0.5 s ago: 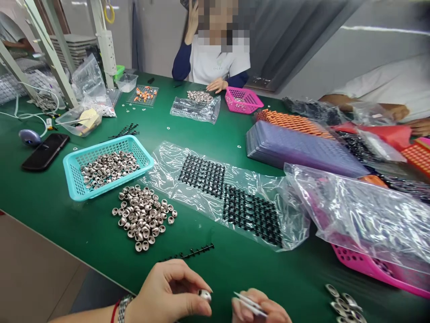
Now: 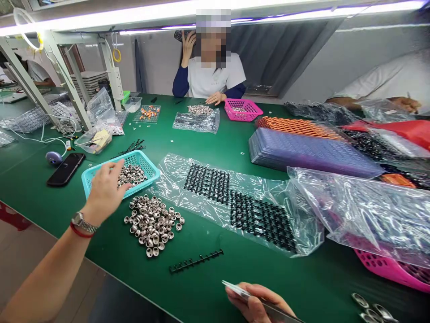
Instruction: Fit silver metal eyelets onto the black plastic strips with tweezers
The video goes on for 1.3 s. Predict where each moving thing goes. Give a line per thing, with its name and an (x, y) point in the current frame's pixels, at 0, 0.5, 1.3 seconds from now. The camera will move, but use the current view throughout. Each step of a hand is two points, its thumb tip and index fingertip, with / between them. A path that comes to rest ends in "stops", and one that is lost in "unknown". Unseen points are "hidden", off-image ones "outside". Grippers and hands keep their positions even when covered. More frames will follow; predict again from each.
metal tweezers: hidden (264, 295) (247, 274)
left hand: (133, 180)/(132, 168) (179, 220)/(177, 227) (183, 284)/(192, 292)

